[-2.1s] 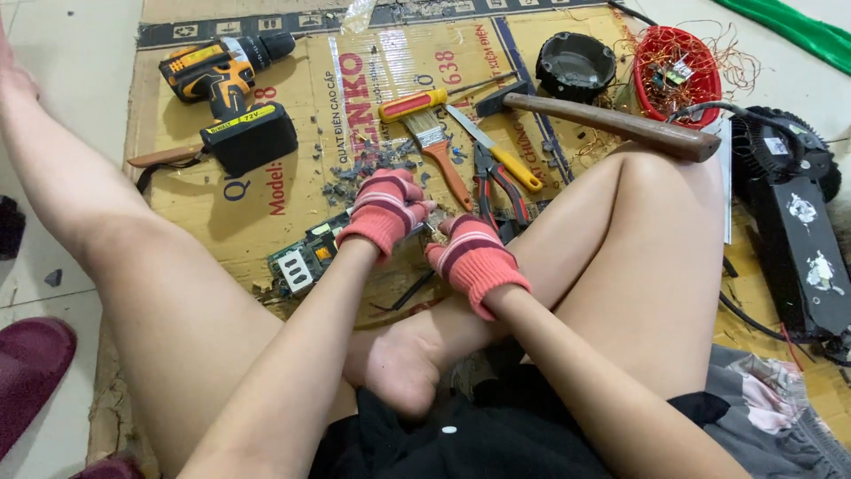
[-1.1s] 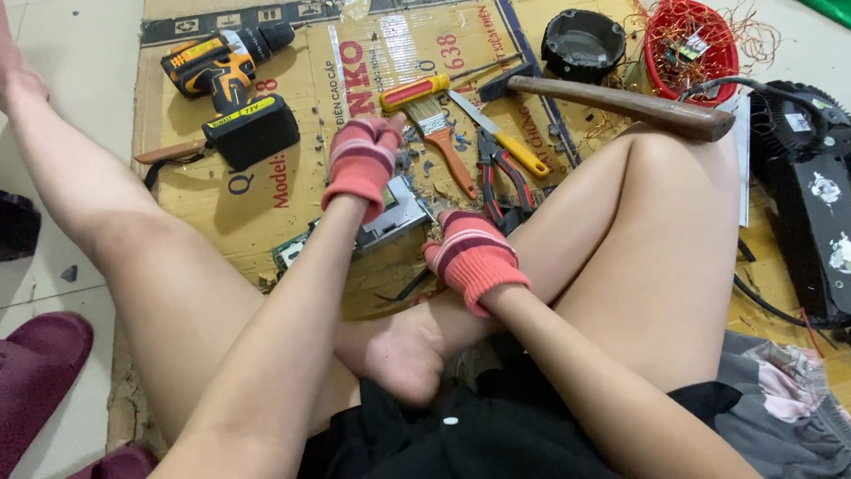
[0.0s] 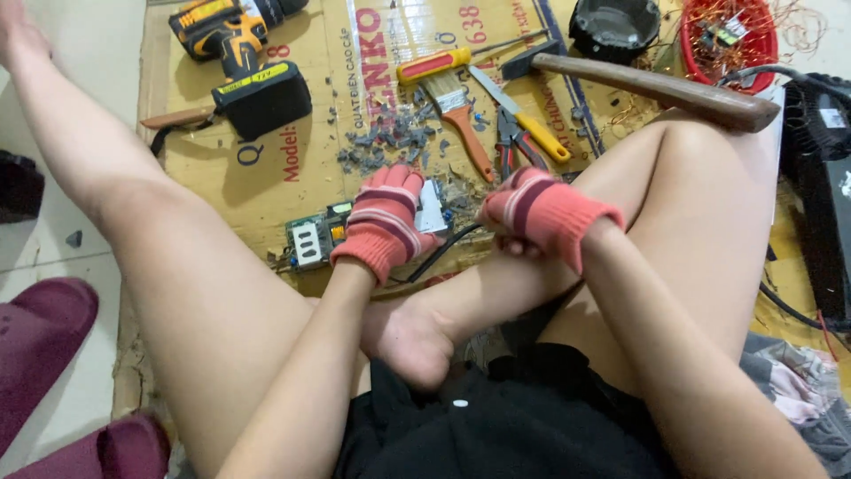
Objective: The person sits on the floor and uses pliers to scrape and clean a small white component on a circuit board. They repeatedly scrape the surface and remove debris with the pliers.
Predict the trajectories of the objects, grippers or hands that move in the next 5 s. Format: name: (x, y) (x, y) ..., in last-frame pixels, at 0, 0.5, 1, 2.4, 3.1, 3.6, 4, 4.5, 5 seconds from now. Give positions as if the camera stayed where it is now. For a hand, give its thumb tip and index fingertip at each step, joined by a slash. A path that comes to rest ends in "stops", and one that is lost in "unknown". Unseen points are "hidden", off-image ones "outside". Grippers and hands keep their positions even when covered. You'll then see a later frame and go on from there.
green circuit board with metal plates: (364, 226) (362, 221) (358, 219) (358, 216) (350, 211) (348, 216) stops
small screwdriver with pale handle: (487, 213) (464, 208) hidden (491, 176) (473, 204) (460, 202) (437, 201) (439, 222) (449, 212)
left hand: (433, 242)/(417, 185) (435, 239)/(417, 185) (431, 219)/(418, 179) (431, 220)/(410, 172) (420, 211)/(405, 176) (419, 221)/(400, 172) stops
right hand: (492, 218)/(489, 213) (476, 209)/(490, 227) (471, 215)/(486, 212) (492, 195)/(491, 172) (493, 202)/(479, 206) (467, 197)/(473, 186) (443, 214)/(450, 197) (429, 241)/(445, 215) (444, 228)/(456, 202)

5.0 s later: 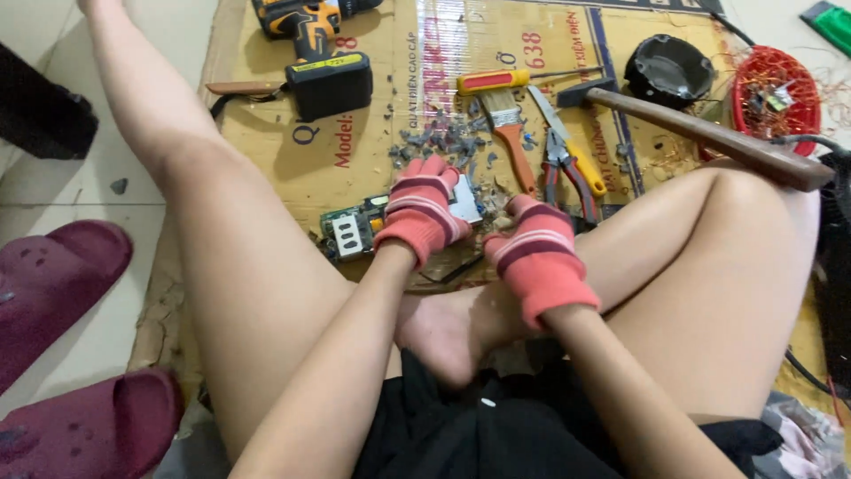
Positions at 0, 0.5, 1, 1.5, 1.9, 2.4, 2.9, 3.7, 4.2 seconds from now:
small screwdriver with pale handle: (497, 224) (511, 206) hidden hidden hidden (487, 203) (491, 208) (498, 216) (498, 215)
left hand: (467, 228)/(453, 181) (467, 230)/(452, 182) (466, 221)/(449, 180) (465, 214)/(451, 178) (467, 203)/(457, 175) (471, 229)/(453, 179) (473, 222)/(451, 176) stops
right hand: (491, 238)/(504, 214) (513, 220)/(516, 206) (493, 215)/(504, 221) (495, 223)/(503, 224) (461, 234)/(469, 230) (509, 212)/(515, 205) (493, 222)/(500, 210) (491, 230)/(497, 211) (495, 238)/(501, 215)

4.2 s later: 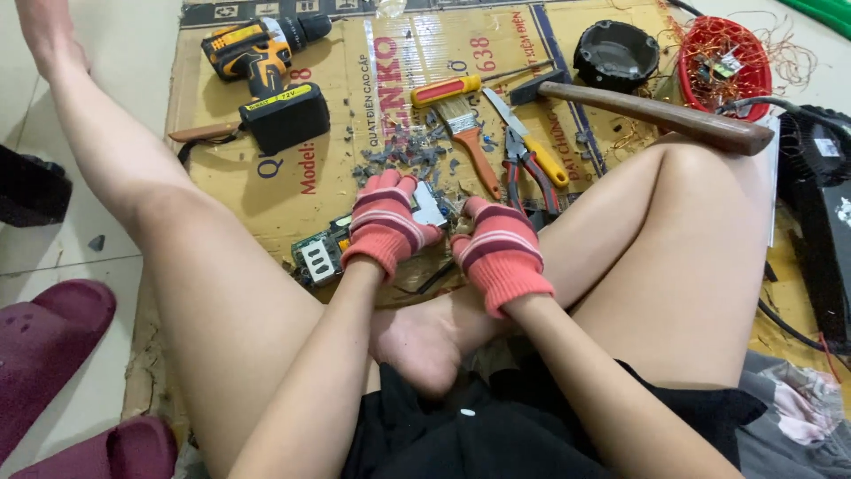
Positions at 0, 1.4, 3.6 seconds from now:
small screwdriver with pale handle: (461, 222) (460, 222) (504, 147)
right hand: (461, 245)/(465, 222) (447, 238)/(456, 221) (508, 168)/(504, 151)

